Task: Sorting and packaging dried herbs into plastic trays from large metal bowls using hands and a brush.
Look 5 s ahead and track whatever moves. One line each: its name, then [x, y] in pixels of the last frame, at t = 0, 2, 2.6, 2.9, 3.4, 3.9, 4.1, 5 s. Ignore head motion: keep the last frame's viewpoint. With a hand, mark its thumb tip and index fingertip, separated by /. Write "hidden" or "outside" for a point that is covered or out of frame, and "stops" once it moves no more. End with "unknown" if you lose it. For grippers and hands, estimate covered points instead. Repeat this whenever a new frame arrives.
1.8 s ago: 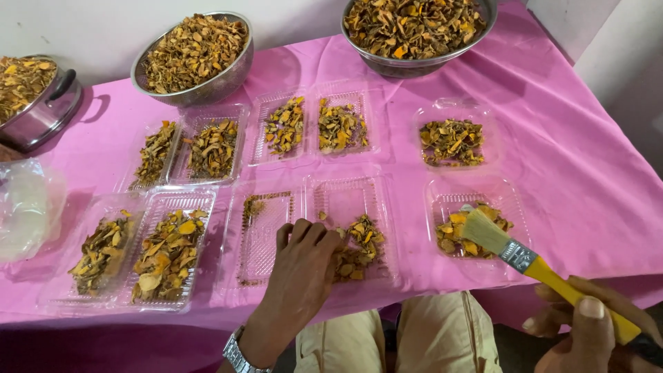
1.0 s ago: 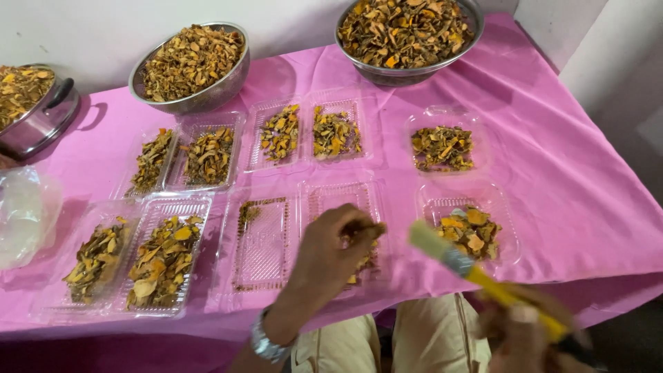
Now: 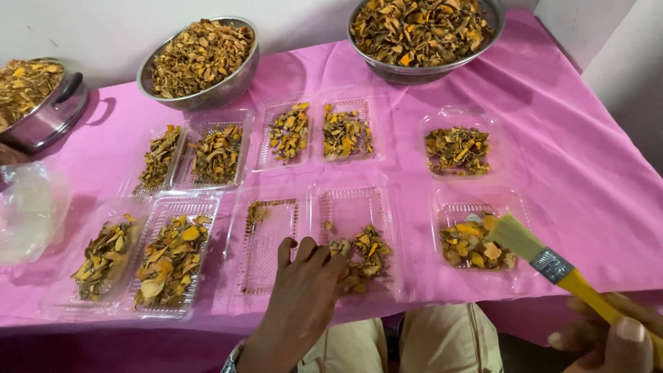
yellow-handled paintbrush: [575, 283] [558, 290] [511, 289] [509, 290] [400, 292] [538, 276] [588, 288] [530, 286]
dried herb slice: hidden hidden hidden hidden [345, 244] [413, 232] hidden hidden
left hand: [330, 286]/[345, 258] [337, 259]/[338, 247] [328, 259]/[338, 250] [322, 267]/[347, 253] [343, 254]/[348, 245] [411, 230]/[416, 231] [433, 221]/[456, 193] [324, 262]/[336, 262]
right hand: [637, 318]/[611, 295] [615, 317]/[572, 306] [557, 308]/[531, 297] [555, 308]/[530, 298] [421, 309]/[412, 294] [561, 317]/[527, 290] [636, 329]/[620, 304] [571, 315]/[556, 297]

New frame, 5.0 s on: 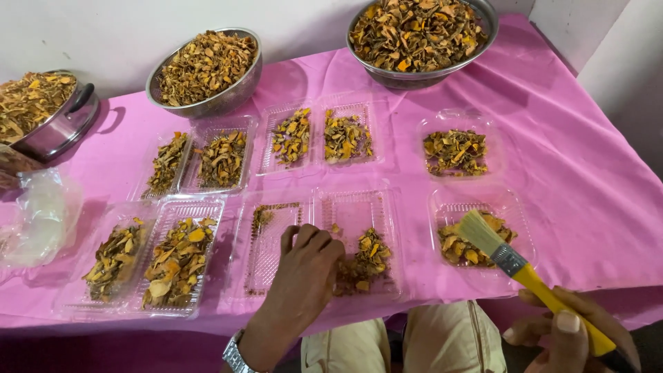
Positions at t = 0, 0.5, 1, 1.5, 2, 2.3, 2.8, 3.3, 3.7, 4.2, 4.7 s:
yellow-handled paintbrush: [529, 280] [522, 280] [507, 282] [503, 281] [430, 283] [540, 274] [584, 279] [544, 283] [522, 284] [413, 294] [483, 285]
dried herb slice: [335, 228] [335, 228] [336, 227] [347, 234] [361, 242] [426, 222] hidden hidden hidden hidden hidden
orange dried herb slice: hidden hidden hidden hidden hidden hidden hidden hidden hidden [359, 241] [399, 241]
left hand: [329, 262]/[341, 261] [309, 277]/[339, 262] [323, 227]/[331, 230] [314, 241]/[333, 231] [358, 248]/[359, 244] [429, 225]/[426, 232] [381, 251]/[380, 250] [355, 266]/[356, 255] [357, 264]/[359, 251] [356, 251]/[357, 249] [397, 245]/[395, 245]
right hand: [570, 306]/[555, 290] [563, 307]/[545, 293] [542, 307]/[530, 293] [540, 304]/[526, 289] [448, 298]/[441, 287] [568, 302]/[555, 285] [631, 305]/[619, 290] [587, 308]/[572, 293] [561, 307]/[547, 293] [440, 308]/[431, 297] [529, 308]/[509, 294]

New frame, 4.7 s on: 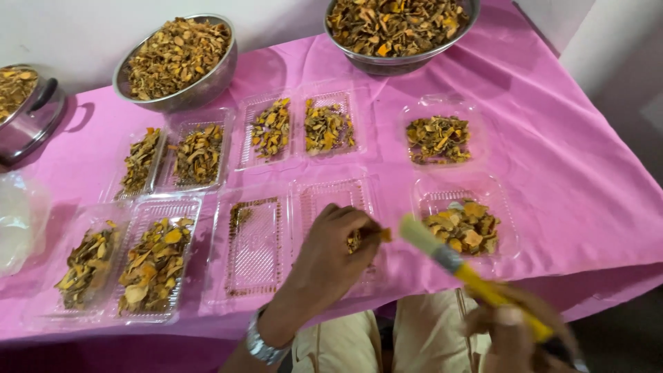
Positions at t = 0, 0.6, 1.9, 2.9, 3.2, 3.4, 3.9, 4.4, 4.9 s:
yellow-handled paintbrush: [471, 277] [535, 268] [579, 280] [424, 272] [426, 275] [533, 265] [533, 263] [467, 270] [421, 278]
dried herb slice: hidden hidden hidden [345, 232] [356, 229] [425, 214] hidden hidden hidden
left hand: [384, 239]/[382, 239] [332, 286]/[356, 276] [440, 213]/[455, 209] [343, 238]/[346, 237] [353, 232]/[354, 235] [422, 218]/[423, 218] [348, 265]/[365, 242] [352, 251]/[359, 241] [359, 239]/[360, 231]
right hand: [517, 299]/[497, 285] [582, 294]/[567, 281] [635, 313]/[614, 293] [443, 291]/[435, 273] [450, 291]/[438, 276] [572, 287]/[557, 272] [577, 282]/[560, 268] [496, 284]/[487, 273] [452, 289]/[438, 279]

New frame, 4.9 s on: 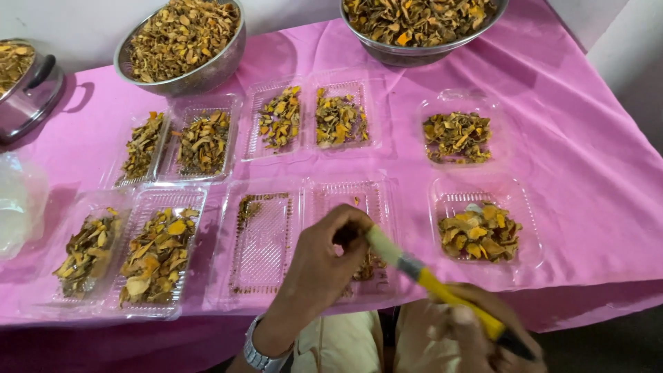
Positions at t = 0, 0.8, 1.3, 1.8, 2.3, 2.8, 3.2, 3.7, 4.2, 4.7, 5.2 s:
yellow-handled paintbrush: [433, 285] [576, 279] [529, 275] [508, 276] [472, 281] [513, 267] [593, 279] [386, 213] [404, 258] [379, 252] [388, 252]
dried herb slice: hidden hidden hidden hidden [359, 231] [400, 252] hidden hidden hidden hidden hidden
left hand: [367, 241]/[369, 233] [376, 219]/[378, 220] [350, 248]/[355, 238] [349, 251]/[361, 236] [359, 241]/[358, 240] [399, 249]/[404, 251] [386, 204]/[395, 196] [354, 315]/[341, 283] [338, 306]/[333, 286] [333, 306]/[333, 286] [339, 302]/[334, 281]
right hand: [467, 299]/[450, 286] [626, 308]/[609, 289] [567, 299]/[549, 284] [545, 299]/[530, 281] [501, 300]/[472, 292] [550, 299]/[516, 273] [625, 314]/[611, 294] [390, 227]/[381, 203] [421, 283]/[402, 252] [390, 278]/[376, 251] [405, 271]/[384, 249]

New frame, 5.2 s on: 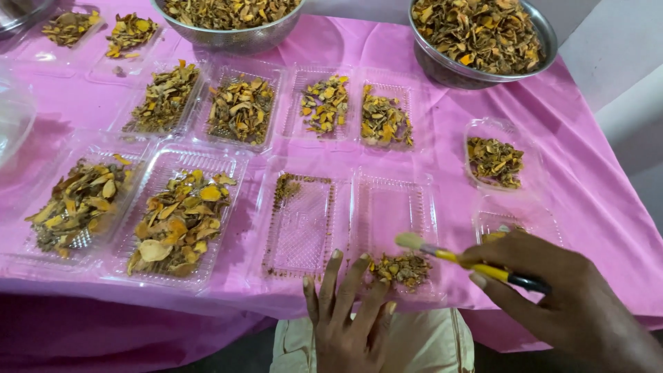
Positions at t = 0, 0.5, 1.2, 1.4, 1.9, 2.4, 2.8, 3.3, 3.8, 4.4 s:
yellow-handled paintbrush: [461, 261] [453, 271] [479, 268] [526, 253] [524, 294] [529, 293] [485, 305] [600, 307] [621, 315] [596, 311]
pale dried herb slice: hidden hidden hidden hidden hidden [400, 270] [406, 247] [488, 237] hidden hidden
left hand: [391, 304]/[387, 282] [375, 301]/[371, 291] [382, 298]/[380, 294] [380, 283]/[387, 276] [395, 277]/[412, 271] [388, 274]/[399, 268] [410, 247]/[407, 249] [492, 238]/[488, 238] [444, 267]/[443, 263] [377, 279]/[395, 273]
right hand: [479, 283]/[457, 258] [462, 294]/[440, 276] [501, 294]/[477, 281] [544, 287]/[533, 264] [544, 338]/[536, 307] [541, 323]/[532, 300] [512, 319]/[495, 302] [645, 336]/[614, 319] outside/[639, 323] [650, 335]/[620, 318]

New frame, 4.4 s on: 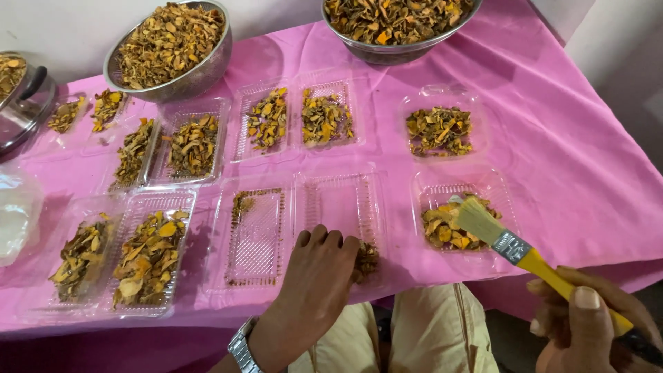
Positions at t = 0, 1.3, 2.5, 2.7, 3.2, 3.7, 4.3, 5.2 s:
yellow-handled paintbrush: [536, 265] [417, 274] [491, 266] [412, 271] [383, 264] [402, 265] [402, 269] [404, 278]
left hand: [327, 272]/[346, 264] [343, 239]/[346, 240] [316, 264]/[312, 257] [328, 291]/[311, 279] [314, 267]/[325, 249] [320, 255]/[334, 249] [307, 266]/[323, 252] [323, 256]/[328, 247]
right hand: [586, 282]/[566, 268] [445, 290]/[433, 273] [527, 308]/[511, 270] [425, 287]/[417, 268] [388, 279]/[385, 262] [409, 287]/[406, 262] [413, 294]/[409, 267] [413, 298]/[411, 274]

